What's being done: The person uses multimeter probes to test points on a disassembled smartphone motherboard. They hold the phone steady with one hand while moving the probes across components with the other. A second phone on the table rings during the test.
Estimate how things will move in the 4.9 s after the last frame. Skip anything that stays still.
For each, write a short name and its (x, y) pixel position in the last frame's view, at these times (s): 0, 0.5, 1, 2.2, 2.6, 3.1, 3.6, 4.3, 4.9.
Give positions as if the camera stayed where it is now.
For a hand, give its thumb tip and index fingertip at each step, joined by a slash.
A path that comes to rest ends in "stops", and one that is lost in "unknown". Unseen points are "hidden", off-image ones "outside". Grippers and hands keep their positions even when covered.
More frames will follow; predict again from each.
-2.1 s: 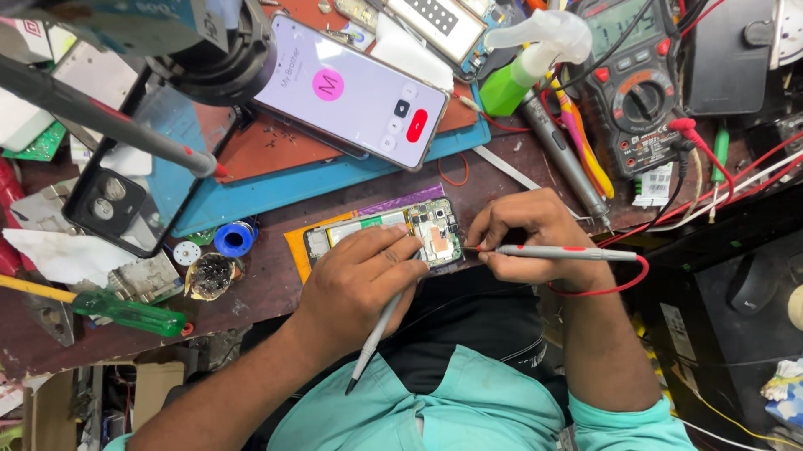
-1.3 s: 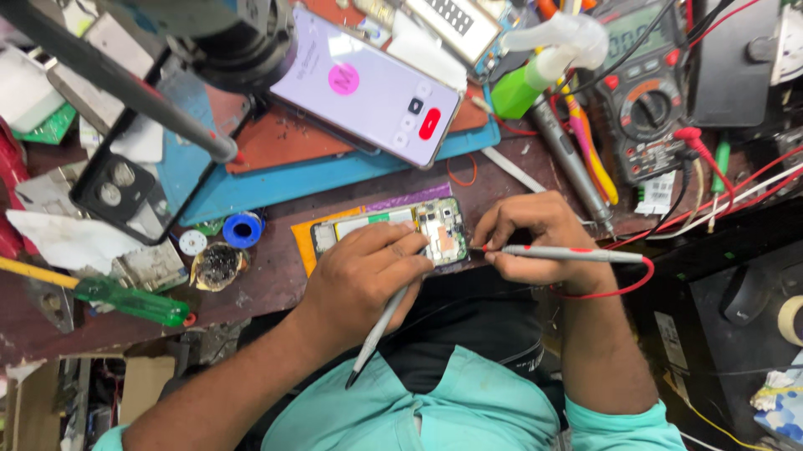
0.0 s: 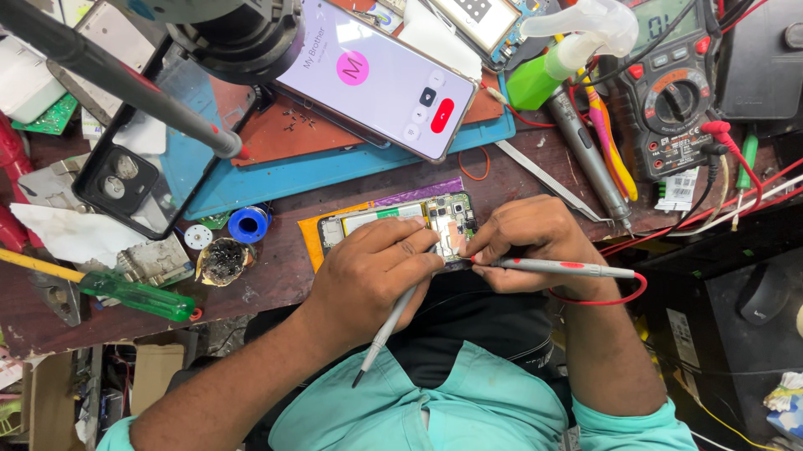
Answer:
grey multimeter probe with red lead: (556, 267) (566, 233) (556, 235) (544, 241) (544, 245) (539, 247) (542, 246) (545, 246) (544, 239)
grey multimeter probe with black lead: (390, 323) (390, 322) (389, 324) (389, 324) (389, 323) (390, 320) (390, 322) (390, 322) (373, 321)
right hand: (482, 272)/(491, 264) (502, 257)/(493, 233) (501, 259)/(495, 242) (465, 245)/(494, 246) (462, 246)/(488, 246) (458, 248)/(486, 247) (460, 246)/(489, 246) (462, 247)/(491, 246) (462, 239)/(490, 236)

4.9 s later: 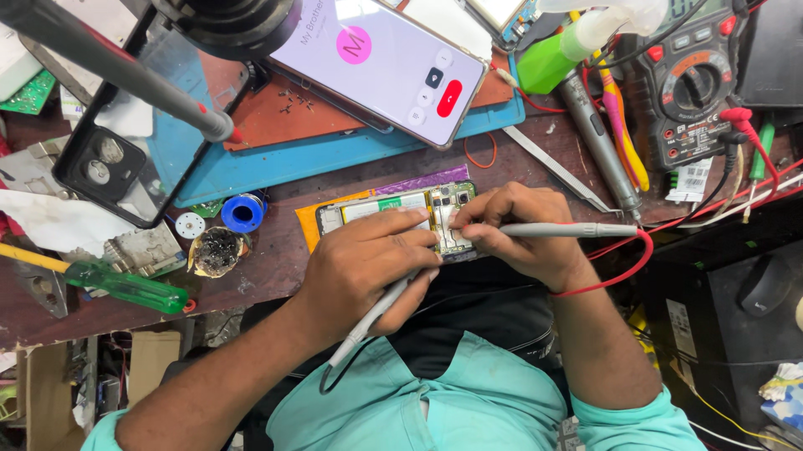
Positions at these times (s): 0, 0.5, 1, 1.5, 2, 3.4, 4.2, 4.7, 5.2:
grey multimeter probe with red lead: (552, 231) (554, 229) (551, 229) (552, 230) (553, 230) (548, 232) (571, 215) (580, 209) (556, 225)
grey multimeter probe with black lead: (374, 314) (377, 316) (373, 316) (372, 314) (373, 314) (372, 313) (356, 321) (261, 417) (282, 362)
left hand: (427, 272)/(430, 261) (426, 285)/(431, 272) (426, 283)/(431, 272) (427, 281)/(433, 271) (427, 279)/(432, 270) (424, 282)/(431, 271) (417, 271)/(416, 264) (318, 328)/(304, 302) (313, 305)/(308, 292)

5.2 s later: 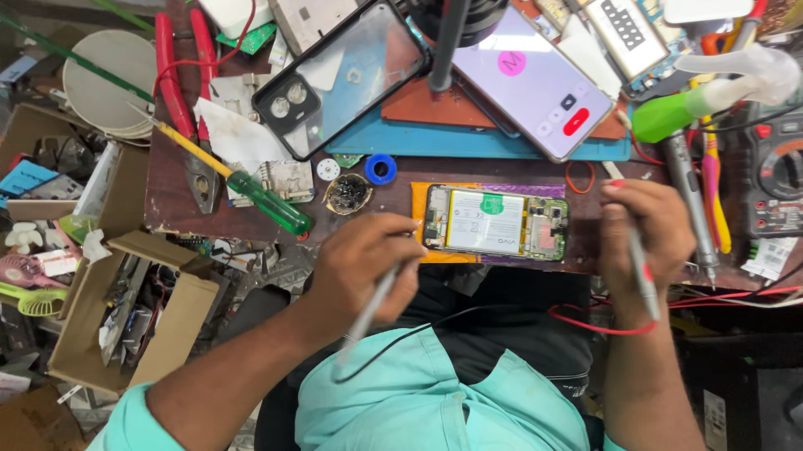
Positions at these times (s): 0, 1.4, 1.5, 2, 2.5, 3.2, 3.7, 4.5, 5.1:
grey multimeter probe with red lead: (637, 257) hidden hidden (656, 337) (621, 260) (639, 266) (634, 264) (626, 261) (623, 258)
grey multimeter probe with black lead: (374, 301) (398, 314) (397, 313) (392, 315) (440, 258) (468, 246) stops
left hand: (409, 263)/(414, 247) (417, 263)/(426, 243) (414, 265)/(428, 242) (414, 277)/(431, 255) (473, 224)/(486, 200) (507, 259)/(509, 192) (499, 269)/(510, 196) stops
right hand: (608, 201)/(609, 193) (677, 433)/(670, 441) outside (640, 278)/(616, 256) (598, 209)/(600, 197) (583, 224)/(596, 221) (573, 227)/(583, 224) (566, 229)/(574, 223) (566, 226)/(574, 220)

